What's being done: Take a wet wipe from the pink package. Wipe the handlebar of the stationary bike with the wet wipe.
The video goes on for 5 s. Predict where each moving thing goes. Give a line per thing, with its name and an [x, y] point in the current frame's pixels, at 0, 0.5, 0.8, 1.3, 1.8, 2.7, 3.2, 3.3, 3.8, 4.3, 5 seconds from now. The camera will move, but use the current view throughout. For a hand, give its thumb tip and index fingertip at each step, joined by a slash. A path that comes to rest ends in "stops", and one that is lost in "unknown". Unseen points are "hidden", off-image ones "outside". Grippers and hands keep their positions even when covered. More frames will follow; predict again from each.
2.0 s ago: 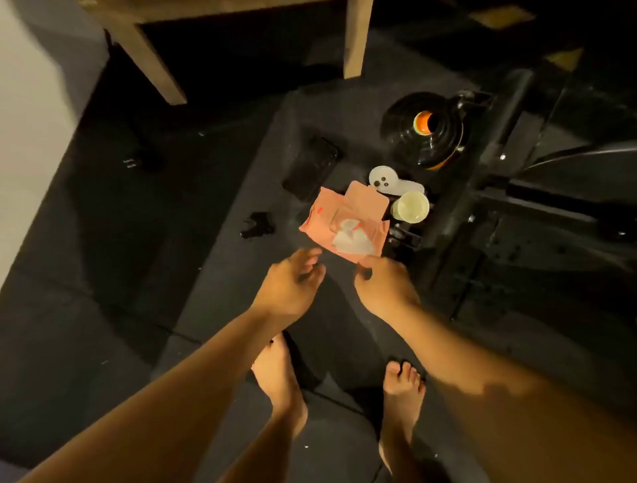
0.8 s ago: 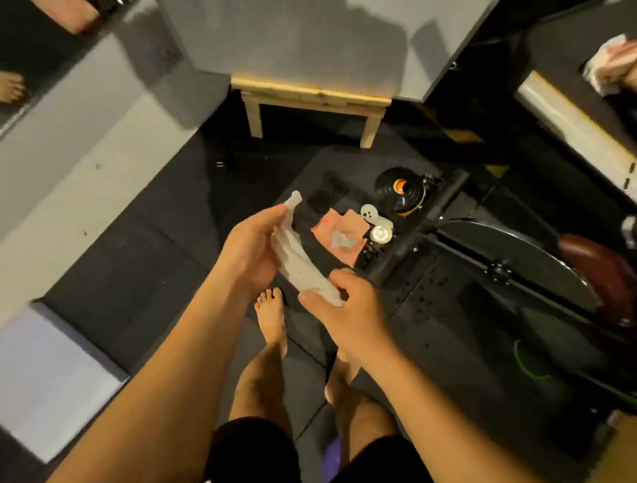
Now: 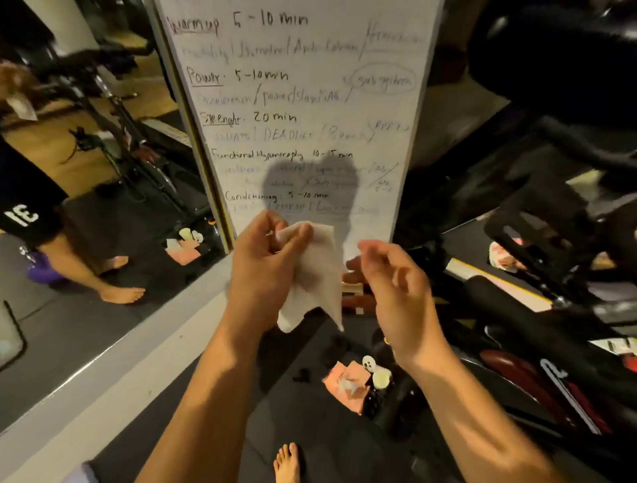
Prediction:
white wet wipe: [313, 274] [518, 313] [550, 382] [522, 450] [611, 433] [511, 324] [515, 344] [528, 345] [519, 327] [468, 307] [510, 340]
left hand: [305, 225]/[286, 241] [520, 222]/[458, 257] [512, 295]/[517, 294] [488, 424]/[511, 371] [571, 363]/[592, 380] [468, 330]/[477, 341] [424, 293]/[445, 297] [434, 291]/[461, 297] [458, 276]/[474, 280] [429, 275]/[460, 275] [491, 262]/[507, 265]
right hand: [358, 251]/[353, 249] [615, 303]/[582, 289] outside [565, 481]/[608, 403] outside [542, 263]/[531, 260] [476, 331]/[472, 312] [482, 344]/[481, 330] [511, 340]/[519, 298] [449, 304]/[462, 253] [486, 328]/[498, 280]

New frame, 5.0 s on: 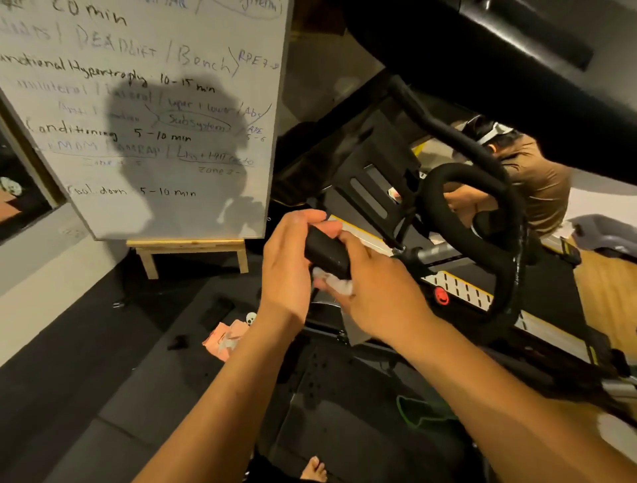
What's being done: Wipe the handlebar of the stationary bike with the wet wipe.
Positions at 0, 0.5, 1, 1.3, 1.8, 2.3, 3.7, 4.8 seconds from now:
white wet wipe: [338, 287] [277, 408] [277, 408] [277, 408] [277, 408] [244, 439] [349, 274] [401, 292]
left hand: [314, 211]/[332, 214] [286, 236]/[316, 230] [303, 253]/[341, 262] [213, 337]/[232, 341] [252, 475]/[266, 472] [227, 456]/[231, 451] [346, 270]/[344, 275] [394, 309]/[404, 336]
right hand: [318, 278]/[333, 231] [434, 349]/[438, 297] [383, 326]/[380, 294] [300, 387]/[293, 359] [276, 432]/[277, 430] [248, 428]/[248, 431] [339, 249]/[325, 261] [419, 280]/[408, 278]

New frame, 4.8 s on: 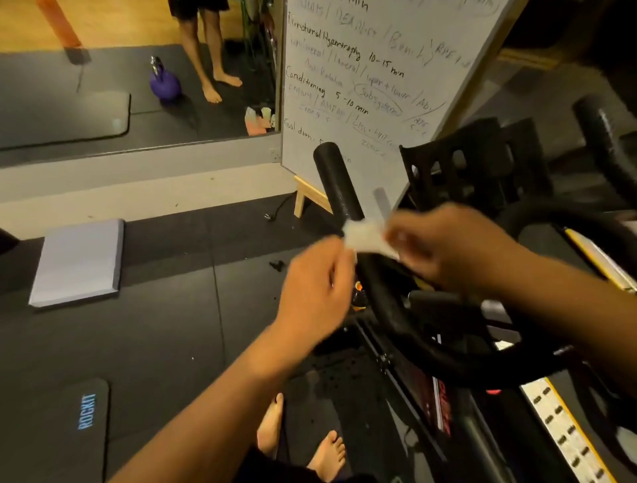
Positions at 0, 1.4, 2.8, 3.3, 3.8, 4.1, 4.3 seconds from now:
white wet wipe: [366, 238] [343, 194] [359, 246] [367, 240] [407, 277] [494, 363] [624, 284]
left hand: [346, 243]/[339, 273] [323, 185]/[318, 188] [318, 199]/[338, 213] [357, 246]/[384, 254] [353, 248]/[361, 232] [427, 337]/[420, 299] [462, 370]/[437, 320]
right hand: [393, 243]/[386, 237] [363, 176]/[355, 166] [363, 231]/[359, 223] [367, 222]/[352, 242] [410, 290]/[387, 279] [544, 410]/[502, 358] outside/[612, 273]

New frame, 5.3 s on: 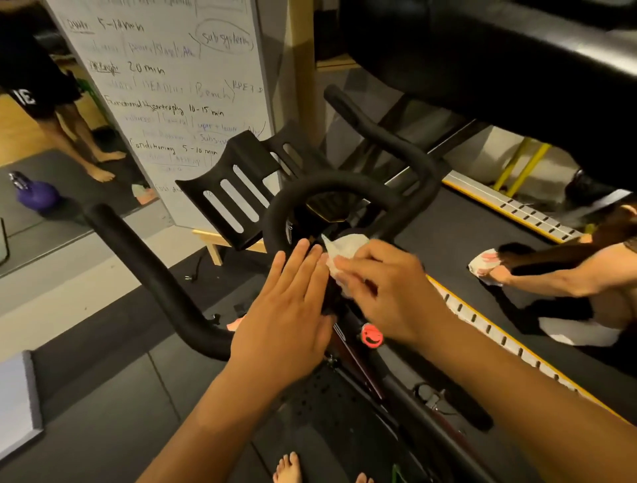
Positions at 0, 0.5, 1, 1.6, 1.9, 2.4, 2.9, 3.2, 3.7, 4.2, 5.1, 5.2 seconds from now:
white wet wipe: [344, 251] [378, 268] [423, 237] [394, 268] [403, 241] [381, 216] [357, 240] [388, 208] [410, 167] [404, 142] [399, 142] [397, 142]
left hand: [333, 314]/[325, 255] [334, 313]/[324, 256] [360, 293]/[352, 225] [359, 291]/[354, 226] [362, 295]/[354, 230] [356, 288]/[353, 225] [353, 286]/[351, 232] [372, 271]/[347, 204] [414, 173]/[394, 155] [413, 127]/[392, 150] [385, 133]/[381, 142] [385, 134]/[383, 141]
right hand: [339, 279]/[333, 263] [373, 283]/[369, 273] [408, 238]/[407, 233] [382, 297]/[379, 279] [402, 261]/[400, 247] [383, 206]/[393, 221] [347, 258]/[340, 257] [399, 207]/[391, 208] [414, 139]/[407, 139] [399, 126]/[397, 130] [380, 153]/[378, 151] [372, 148]/[362, 150]

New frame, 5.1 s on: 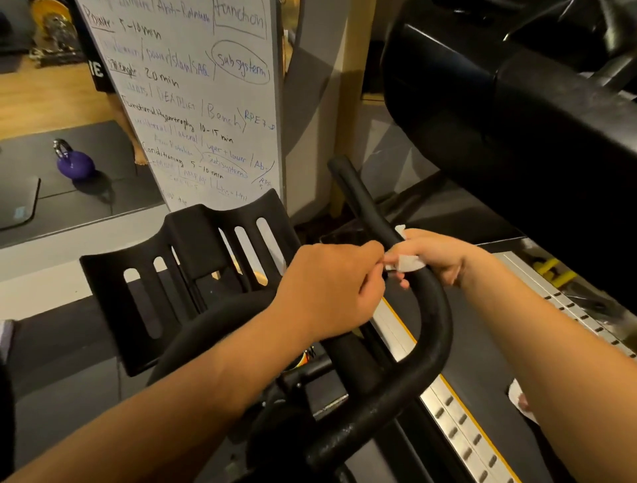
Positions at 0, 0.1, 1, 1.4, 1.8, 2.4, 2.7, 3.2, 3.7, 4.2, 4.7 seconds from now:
white wet wipe: [407, 260] [406, 255] [425, 273] [436, 283] [404, 302] [400, 264] [404, 238] [402, 251] [393, 235] [394, 265] [393, 248]
left hand: [379, 262]/[373, 268] [378, 263]/[376, 268] [370, 258]/[363, 263] [402, 293]/[393, 290] [410, 307]/[391, 289] [416, 260]/[401, 253] [398, 240]/[392, 230] [371, 253]/[372, 241] [368, 241]/[382, 223] [380, 247]/[376, 240] [354, 232]/[362, 229]
right hand: [377, 266]/[375, 263] [369, 256]/[358, 249] [406, 278]/[423, 277] [428, 291]/[424, 245] [417, 298]/[400, 283] [426, 262]/[428, 246] [440, 227]/[438, 219] [461, 231]/[459, 235] [410, 238]/[407, 241] [411, 221]/[414, 247] [375, 216]/[375, 234]

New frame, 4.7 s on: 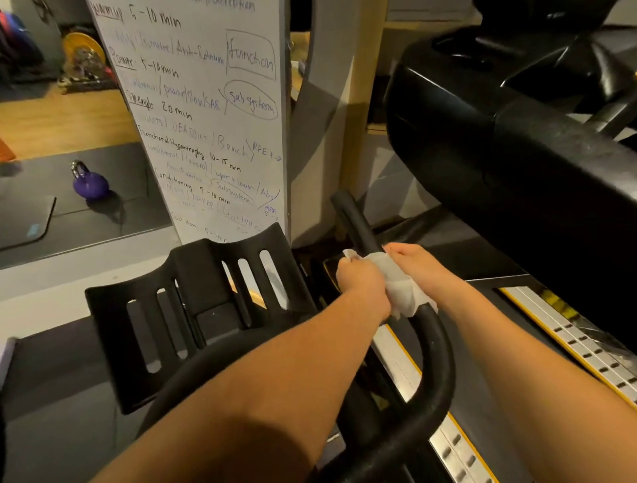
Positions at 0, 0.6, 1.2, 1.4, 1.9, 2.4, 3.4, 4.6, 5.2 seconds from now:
white wet wipe: [394, 283] [359, 231] [348, 208] [353, 212] [353, 216] [354, 225] [346, 214] [350, 220] [417, 307]
left hand: [355, 265]/[364, 263] [326, 196]/[336, 197] [325, 209]/[337, 216] [343, 211]/[341, 215] [289, 201]/[304, 217] [288, 171]/[296, 184] [333, 215]/[339, 220] [334, 231]/[329, 223] [409, 351]/[403, 352]
right hand: [377, 251]/[376, 269] [357, 177]/[351, 199] [353, 220]/[356, 237] [365, 211]/[363, 235] [391, 201]/[388, 219] [402, 233]/[408, 251] [341, 239]/[356, 217] [364, 209]/[355, 200] [426, 307]/[429, 331]

